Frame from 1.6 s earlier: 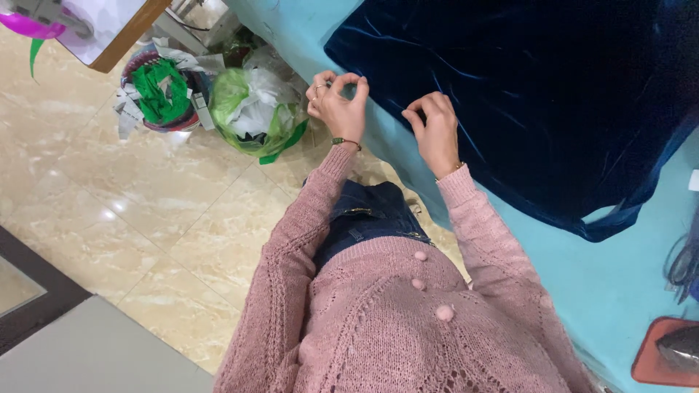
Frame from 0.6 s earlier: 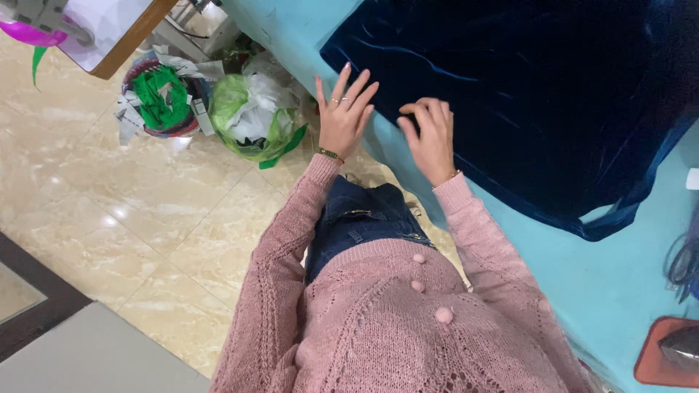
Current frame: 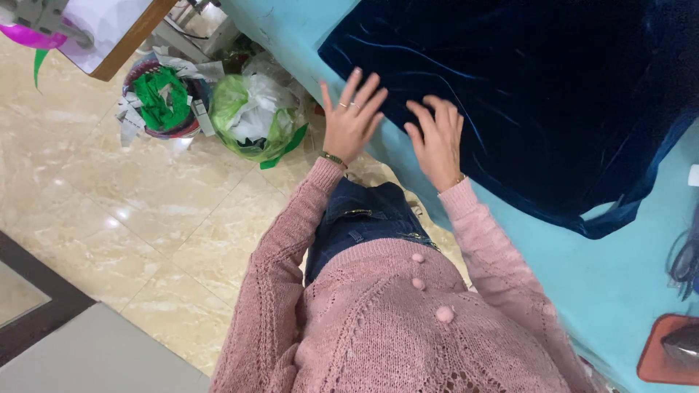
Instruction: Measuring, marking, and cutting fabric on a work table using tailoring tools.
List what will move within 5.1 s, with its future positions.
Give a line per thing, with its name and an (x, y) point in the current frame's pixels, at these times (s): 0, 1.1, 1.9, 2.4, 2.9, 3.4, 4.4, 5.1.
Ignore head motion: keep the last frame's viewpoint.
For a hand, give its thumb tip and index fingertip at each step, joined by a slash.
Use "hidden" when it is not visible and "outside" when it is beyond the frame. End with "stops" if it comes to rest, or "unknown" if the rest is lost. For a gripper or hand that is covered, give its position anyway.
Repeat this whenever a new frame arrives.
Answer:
dark blue velvet fabric: (524, 93) (519, 130) (519, 130) (519, 130) (538, 126) (520, 130) (540, 146) (545, 149)
left hand: (384, 112)/(386, 90) (418, 150)/(424, 130) (444, 180)/(465, 149) (510, 227)/(537, 202) (547, 213)/(553, 206) (545, 213)/(558, 210) (526, 204)/(534, 198) (553, 214)/(543, 214)
right hand: (409, 125)/(411, 103) (518, 198)/(526, 183) (515, 227)/(533, 212) (608, 245)/(621, 236) (592, 225)/(593, 222) (648, 165)/(685, 158) (615, 222)/(622, 217) (586, 232)/(600, 228)

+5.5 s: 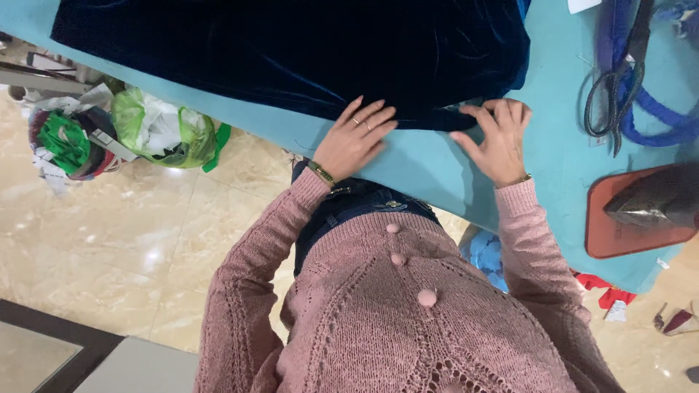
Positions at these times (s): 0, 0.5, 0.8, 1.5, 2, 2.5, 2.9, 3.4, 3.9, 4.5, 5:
dark blue velvet fabric: (311, 52) (315, 59) (318, 57) (353, 59) (352, 57) (352, 55) (359, 55) (355, 44) (362, 30) (356, 31) (350, 46)
left hand: (391, 140)/(397, 121) (405, 160)/(410, 120) (416, 163)/(421, 121) (328, 118)/(333, 112) (319, 110)/(322, 111) (300, 117)/(315, 110) (282, 107)/(295, 97) (273, 103)/(279, 99) (317, 159)/(306, 127) (311, 139)/(300, 109) (307, 110)/(302, 112)
right hand: (450, 132)/(464, 115) (448, 115)/(461, 111) (435, 117)/(446, 108) (399, 120)/(397, 116) (392, 119)/(392, 114) (386, 127)/(388, 112) (352, 136)/(353, 113) (324, 111)/(316, 101) (317, 67)/(296, 58) (329, 90)/(313, 72) (339, 134)/(328, 107)

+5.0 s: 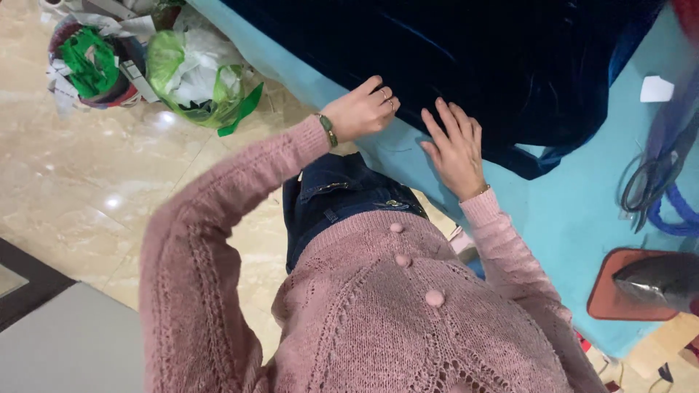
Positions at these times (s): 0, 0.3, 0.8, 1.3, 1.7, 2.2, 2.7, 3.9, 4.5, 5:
dark blue velvet fabric: (464, 63) (463, 63) (457, 62) (448, 60) (437, 44) (437, 44) (437, 44) (437, 44) outside (423, 4)
left hand: (398, 108)/(391, 109) (400, 102)/(394, 101) (394, 105)/(391, 107) (394, 118)/(399, 76) (400, 133)/(415, 110) (413, 143)/(416, 123) (418, 163)/(433, 122) outside outside outside
right hand: (419, 141)/(421, 113) (409, 134)/(419, 107) (413, 124)/(412, 116) (432, 134)/(444, 97) (439, 157)/(450, 122) (447, 163)/(453, 131) (426, 177)/(439, 137) (345, 120)/(352, 76) (347, 115)/(353, 76) (347, 114)/(352, 76)

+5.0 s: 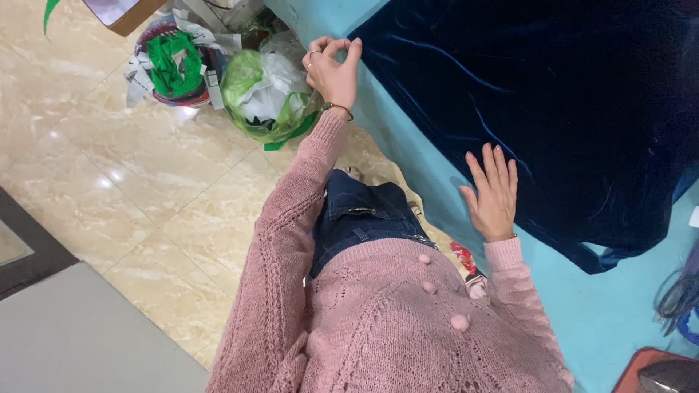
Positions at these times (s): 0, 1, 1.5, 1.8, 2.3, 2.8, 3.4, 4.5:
dark blue velvet fabric: (546, 109) (525, 137) (525, 137) (525, 137) (525, 137) (525, 137) (538, 177) (535, 175)
left hand: (357, 41)/(355, 52) (438, 151)/(452, 114) (471, 189)/(493, 156) (485, 206)/(508, 173) (537, 259)/(558, 230) (570, 273)/(583, 242) (557, 265)/(576, 242) (573, 279)/(585, 250)
right hand: (461, 186)/(470, 153) (470, 187)/(478, 154) (547, 224)/(570, 203) (566, 255)/(592, 238) (591, 275)/(612, 256) (658, 274)/(679, 254) (583, 263)/(600, 257) (596, 250)/(606, 248)

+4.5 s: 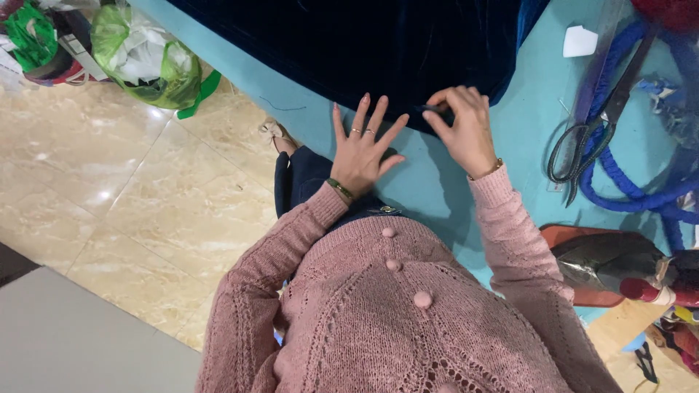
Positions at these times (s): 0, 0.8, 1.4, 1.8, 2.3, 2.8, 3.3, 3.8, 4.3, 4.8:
dark blue velvet fabric: (377, 52) (383, 53) (413, 83) stops
white tailor's chalk: (580, 43) (580, 43) (580, 43) (580, 43) (580, 43) (580, 43) (561, 45) (561, 45) (598, 16) (489, 106)
long clear plastic ruler: (601, 66) (601, 66) (601, 66) (601, 66) (601, 66) (601, 66) (601, 66) (601, 66) (605, 13) (461, 212)
left hand: (406, 155)/(409, 116) (410, 159)/(408, 116) (388, 149)/(372, 104) (344, 119)/(323, 74) (280, 94)/(269, 44) (350, 141)/(352, 97) (359, 176)/(362, 137) (380, 186)/(379, 155) (374, 183)/(376, 155) (398, 92)/(400, 55)
right hand: (427, 115)/(432, 108) (415, 89)/(423, 89) (392, 145)/(393, 103) (402, 148)/(403, 106) (400, 150)/(412, 112) (506, 108)/(528, 89) (558, 50)/(575, 29) (561, 38)/(582, 32) outside/(614, 10) (504, 96)/(506, 106)

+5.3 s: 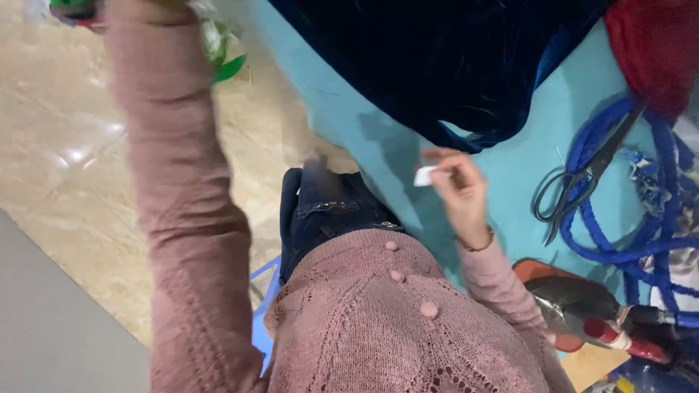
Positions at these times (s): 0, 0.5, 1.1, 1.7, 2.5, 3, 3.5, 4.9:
white tailor's chalk: (426, 176) (461, 144) (438, 121) (420, 108) (403, 101) (435, 105) (383, 82) (349, 49)
long clear plastic ruler: (273, 76) (375, 137) (375, 143) (375, 141) (370, 145) (347, 135) (321, 114) (284, 80)
left hand: (308, 53)/(308, 32) (360, 171)/(367, 147) (360, 176)/(365, 151) (364, 176)/(364, 151) (363, 176)/(363, 152) (343, 166)/(349, 139) (318, 146)/(324, 124) (286, 118)/(291, 96)
right hand: (427, 170)/(432, 170) (460, 146)/(465, 139) (435, 127)/(441, 109) (421, 107)/(423, 104) (401, 98)/(403, 99) (438, 106)/(436, 92) (389, 83)/(383, 69) (358, 51)/(350, 40)

